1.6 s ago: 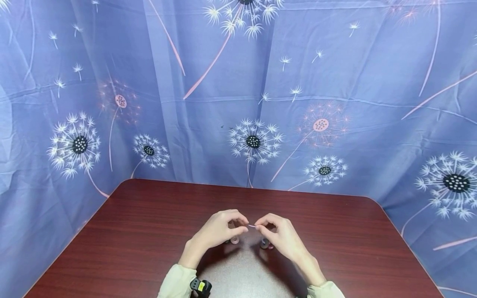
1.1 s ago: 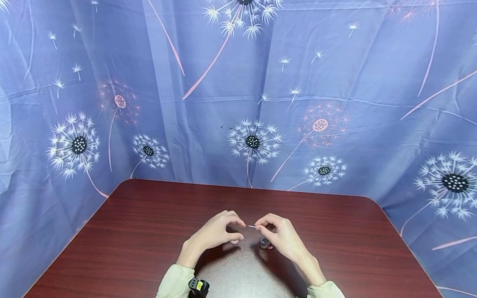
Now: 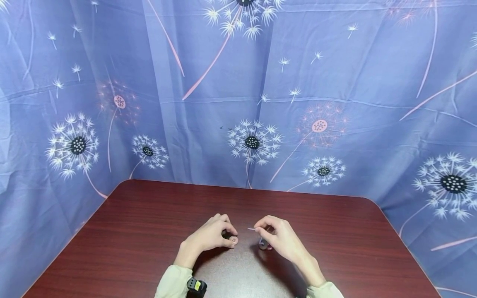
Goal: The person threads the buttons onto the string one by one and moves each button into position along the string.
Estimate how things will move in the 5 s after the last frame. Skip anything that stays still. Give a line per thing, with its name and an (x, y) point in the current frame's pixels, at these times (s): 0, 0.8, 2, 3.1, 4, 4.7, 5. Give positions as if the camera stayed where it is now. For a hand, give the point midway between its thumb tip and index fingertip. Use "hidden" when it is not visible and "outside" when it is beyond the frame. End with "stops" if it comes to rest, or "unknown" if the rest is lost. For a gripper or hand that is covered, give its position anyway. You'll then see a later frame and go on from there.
pink button: (233, 240) (234, 237) (239, 218) (247, 226) (249, 228) stops
left hand: (239, 242) (239, 237) (242, 220) (250, 227) (252, 229) stops

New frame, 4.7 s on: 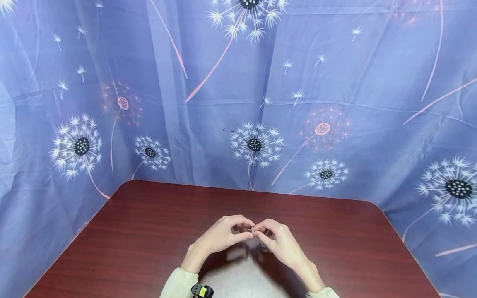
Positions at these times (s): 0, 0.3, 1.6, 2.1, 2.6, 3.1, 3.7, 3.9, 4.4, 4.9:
left hand: (257, 232) (257, 232) (256, 229) (252, 229) (252, 229) (252, 231) (247, 227) stops

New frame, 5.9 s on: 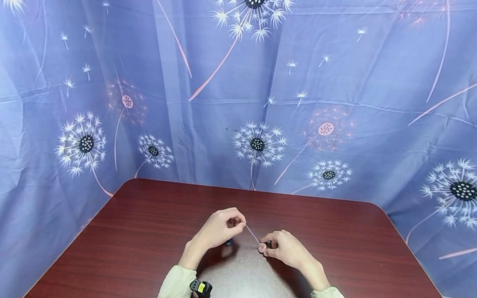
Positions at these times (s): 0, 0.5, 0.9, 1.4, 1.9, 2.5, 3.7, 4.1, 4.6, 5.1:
left hand: (246, 225) (248, 227) (251, 228) (255, 232) (257, 232) (252, 230) (243, 237) (237, 239) (234, 242) (233, 242)
right hand: (264, 247) (262, 243) (258, 232) (254, 232) (255, 233) stops

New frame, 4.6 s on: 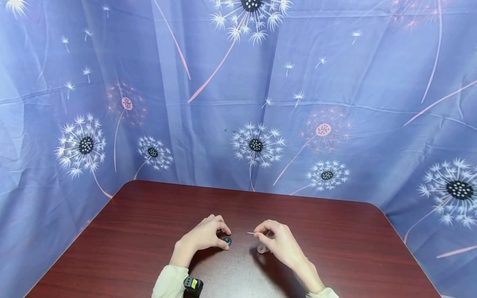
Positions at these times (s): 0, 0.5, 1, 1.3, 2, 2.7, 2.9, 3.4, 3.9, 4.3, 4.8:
dark blue button: (227, 241) (228, 240) (231, 235) (233, 231) (239, 228) (245, 231) (245, 231) stops
left hand: (233, 243) (232, 243) (235, 236) (238, 232) (242, 230) (247, 231) stops

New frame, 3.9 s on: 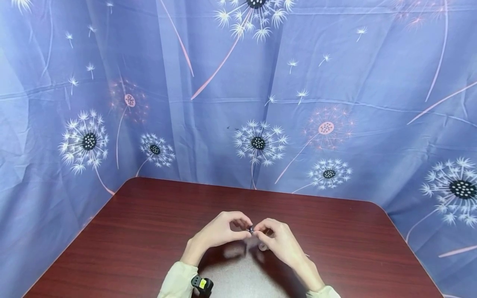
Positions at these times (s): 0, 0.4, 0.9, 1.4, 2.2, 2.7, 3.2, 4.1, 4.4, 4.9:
dark blue button: (251, 230) (251, 229) (250, 231) (250, 231) (249, 234) (250, 235) (252, 240) (257, 246) stops
left hand: (254, 232) (254, 231) (252, 229) (252, 228) (250, 231) (246, 229) stops
right hand: (256, 233) (254, 234) (254, 235) (253, 233) (252, 235) (253, 237) (255, 241) (259, 246) stops

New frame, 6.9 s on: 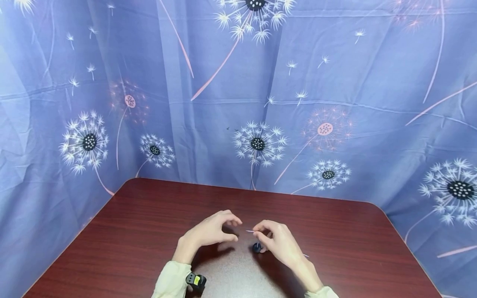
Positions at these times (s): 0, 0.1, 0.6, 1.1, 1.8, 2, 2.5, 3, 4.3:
red button: hidden hidden (219, 237) (220, 238) (223, 235) (227, 233) (234, 227) (240, 226) (247, 231)
left hand: (241, 232) (239, 233) (228, 240) (223, 242) (227, 238) (232, 236) (240, 230) (243, 227) (252, 233)

